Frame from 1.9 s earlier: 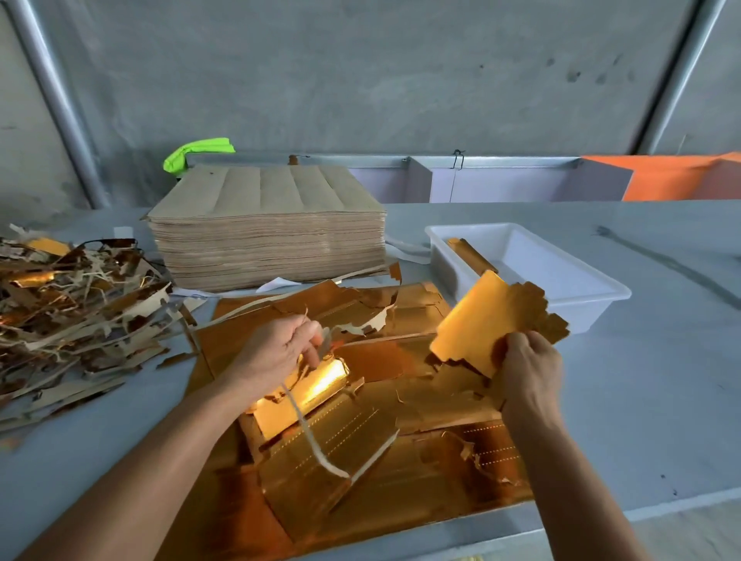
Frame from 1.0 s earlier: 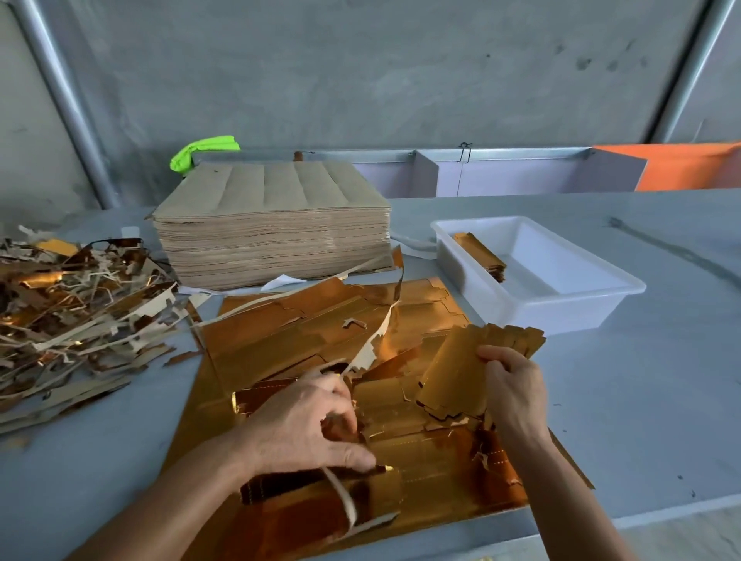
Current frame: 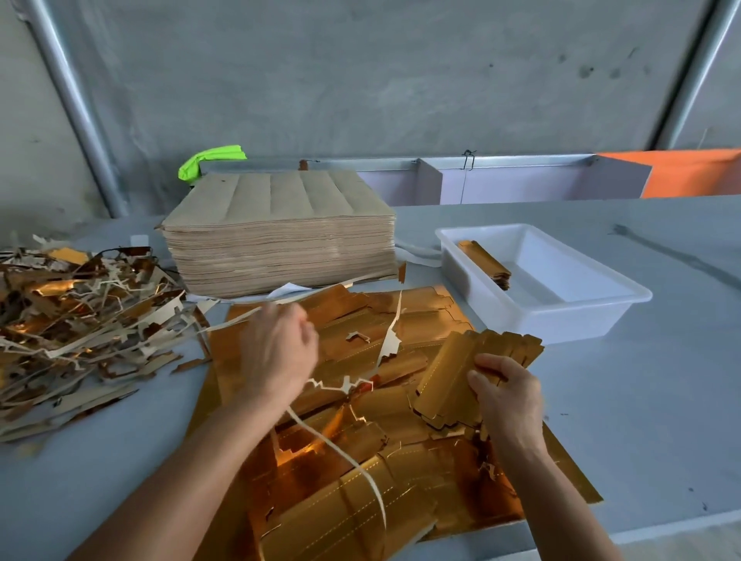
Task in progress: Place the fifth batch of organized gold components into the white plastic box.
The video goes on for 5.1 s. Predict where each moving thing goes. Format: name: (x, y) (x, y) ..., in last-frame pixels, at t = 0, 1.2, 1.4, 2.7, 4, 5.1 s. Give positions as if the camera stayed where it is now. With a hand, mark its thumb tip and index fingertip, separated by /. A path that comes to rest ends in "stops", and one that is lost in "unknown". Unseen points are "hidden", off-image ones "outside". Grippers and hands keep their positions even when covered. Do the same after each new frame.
bunch of gold die-cut pieces: (469, 374) (421, 351) (422, 359) (429, 355) (425, 359) (447, 354)
torn gold die-cut sheet with trim strips: (330, 405) (337, 416) (334, 419) (319, 415) (322, 406) (327, 386)
left hand: (309, 320)/(303, 319) (363, 370)/(362, 371) (323, 362)/(330, 348) (359, 366)/(376, 341) (334, 375)/(341, 353) (372, 332)/(379, 320)
right hand: (475, 365)/(477, 349) (417, 362)/(409, 378) (435, 366)/(422, 371) (433, 350)/(436, 352) (434, 357)/(439, 338) (462, 351)/(452, 339)

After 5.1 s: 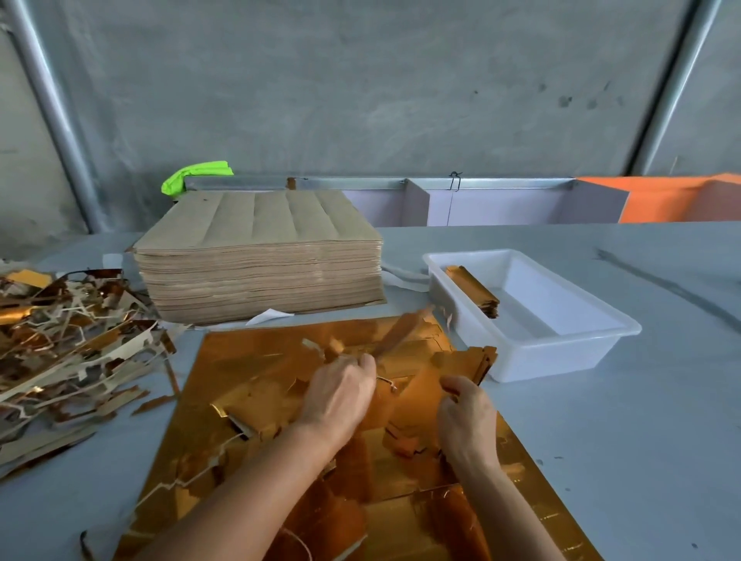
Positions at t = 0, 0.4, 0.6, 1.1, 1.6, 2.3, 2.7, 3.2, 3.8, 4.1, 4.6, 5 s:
bunch of gold die-cut pieces: (435, 391) (428, 370) (429, 376) (437, 385) (476, 376) (409, 426) (412, 433) (383, 434) (361, 448) (356, 464) (358, 464) (423, 435)
torn gold die-cut sheet with trim strips: (307, 428) (295, 439) (285, 442) (291, 451) (270, 409) (284, 436) (281, 437) (284, 421) (298, 409) (298, 411) (291, 420) (280, 426)
left hand: (356, 367)/(364, 353) (372, 394)/(375, 344) (368, 399)/(371, 337) (333, 357)/(324, 344) (222, 258)/(222, 257) (355, 499)/(322, 463) (311, 523)/(305, 481) (288, 368)/(286, 396) (329, 383)/(334, 415) (311, 372)/(322, 397) (331, 392)/(336, 415) (256, 353)/(255, 374)
right hand: (451, 388)/(441, 374) (428, 379)/(420, 394) (436, 374)/(429, 389) (449, 386)/(451, 403) (488, 373)/(482, 377) (422, 408)/(448, 345) (428, 414)/(415, 385) (391, 410)/(380, 392) (314, 421)/(326, 428) (369, 424)/(349, 416) (373, 434)/(366, 437) (429, 416)/(431, 424)

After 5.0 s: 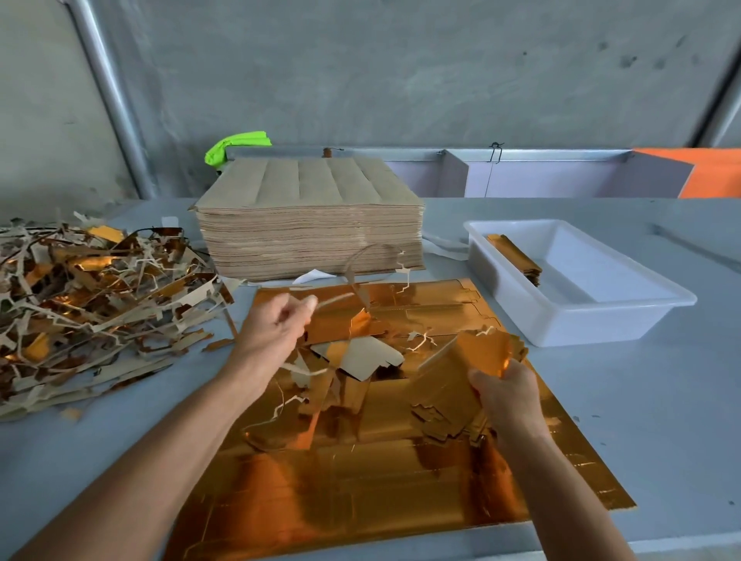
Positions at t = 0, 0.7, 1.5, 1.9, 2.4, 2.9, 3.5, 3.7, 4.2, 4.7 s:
bunch of gold die-cut pieces: (463, 384) (460, 392) (431, 398) (418, 382) (451, 385) (487, 383) (435, 384) (415, 370) (421, 357) (445, 379)
torn gold die-cut sheet with trim strips: (333, 364) (306, 375) (308, 341) (326, 349) (343, 345) (319, 339) (328, 332) (312, 352) (317, 356) (327, 352)
left hand: (313, 298)/(312, 318) (175, 274)/(181, 278) (288, 294)/(297, 303) (393, 376)/(411, 352) (407, 409)/(398, 352) (331, 363)/(329, 331) (337, 321)/(333, 321) (372, 326)/(368, 344) (406, 363)/(404, 379) (357, 385)/(375, 348)
right hand: (470, 368)/(471, 374) (464, 370)/(470, 373) (435, 377)/(437, 381) (437, 356)/(416, 363) (464, 361)/(460, 368) (499, 361)/(504, 361) (447, 359)/(440, 364) (430, 345)/(418, 354) (431, 338)/(424, 369) (458, 363)/(456, 376)

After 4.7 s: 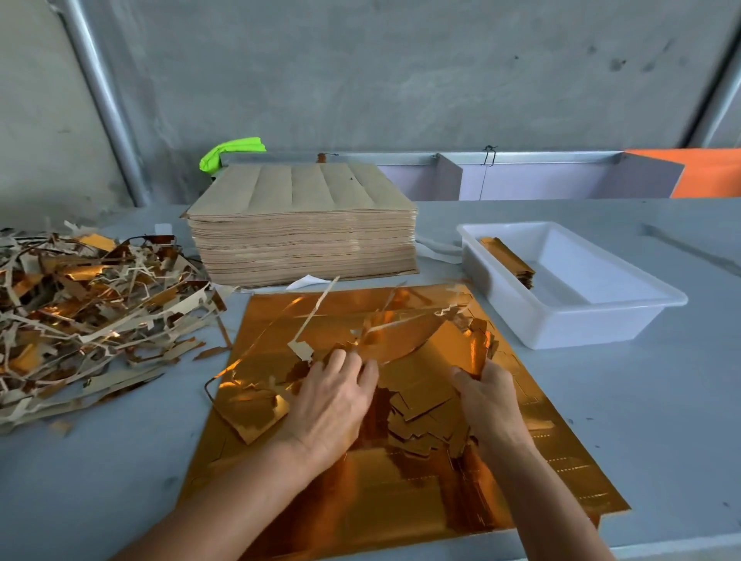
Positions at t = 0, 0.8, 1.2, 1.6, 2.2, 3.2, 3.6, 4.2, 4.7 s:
bunch of gold die-cut pieces: (438, 384) (494, 386) (479, 393) (466, 390) (430, 349) (457, 383) (479, 410) (459, 387) (419, 399)
torn gold die-cut sheet with trim strips: (318, 359) (299, 354) (304, 357) (305, 354) (294, 357) (298, 363) (293, 348) (283, 356) (293, 358)
left hand: (350, 392)/(367, 354) (286, 359)/(292, 322) (394, 437)/(417, 352) (389, 378)/(384, 389) (404, 369)/(405, 363) (375, 355)/(371, 359) (290, 275)/(292, 285) (240, 313)/(255, 311) (300, 334)/(282, 329)
right hand: (450, 367)/(448, 381) (510, 367)/(503, 381) (481, 363)/(483, 375) (477, 368)/(491, 382) (432, 326)/(422, 355) (455, 358)/(459, 366) (475, 384)/(485, 392) (458, 356)/(467, 361) (423, 374)/(427, 379)

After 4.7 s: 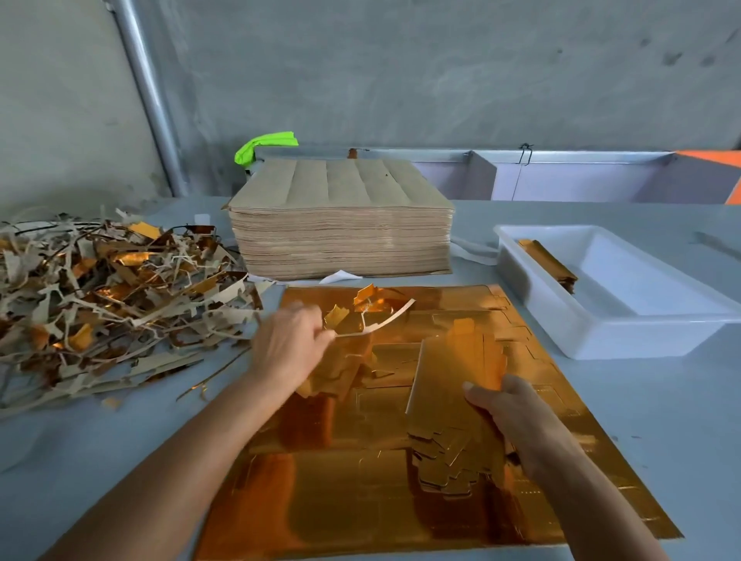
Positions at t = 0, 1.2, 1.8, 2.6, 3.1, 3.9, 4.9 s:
bunch of gold die-cut pieces: (456, 403) (451, 397) (463, 368) (516, 381) (516, 389) (482, 403) (519, 418)
torn gold die-cut sheet with trim strips: (330, 353) (354, 342) (343, 370) (331, 355) (327, 348) (317, 364) (319, 353)
left hand: (336, 329)/(319, 323) (362, 316)/(362, 327) (445, 379)/(453, 361) (313, 336)/(320, 332) (307, 339)/(304, 311) (436, 362)/(441, 365) (319, 296)/(319, 312)
right hand: (461, 378)/(465, 383) (456, 375)/(458, 385) (466, 356)/(446, 368) (540, 355)/(535, 361) (539, 359)/(539, 363) (483, 378)/(483, 364) (516, 400)/(524, 362)

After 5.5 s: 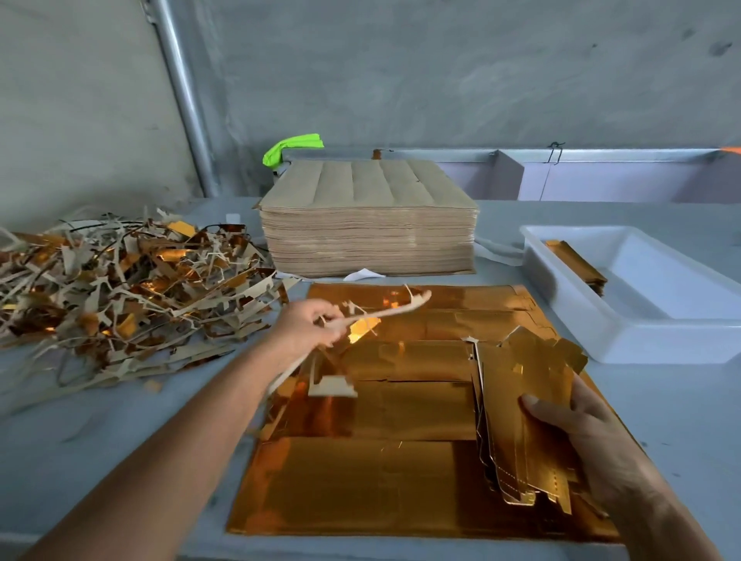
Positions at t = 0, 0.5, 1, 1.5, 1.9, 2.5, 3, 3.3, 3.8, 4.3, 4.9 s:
bunch of gold die-cut pieces: (527, 414) (475, 394) (427, 375) (428, 370) (427, 361) (427, 345) (432, 345) (434, 358) (436, 344) (435, 350) (428, 356)
torn gold die-cut sheet with trim strips: (324, 347) (283, 280) (92, 174) (147, 241) hidden hidden hidden hidden hidden hidden hidden
left hand: (339, 337)/(346, 318) (270, 250)/(276, 239) (41, 139)/(55, 141) (215, 237)/(166, 218) (399, 301)/(378, 313) (421, 347)/(412, 319) (441, 350)/(431, 307) (444, 357)/(439, 318) (443, 348)/(424, 326) (413, 350)/(420, 342) (413, 329)/(406, 329)

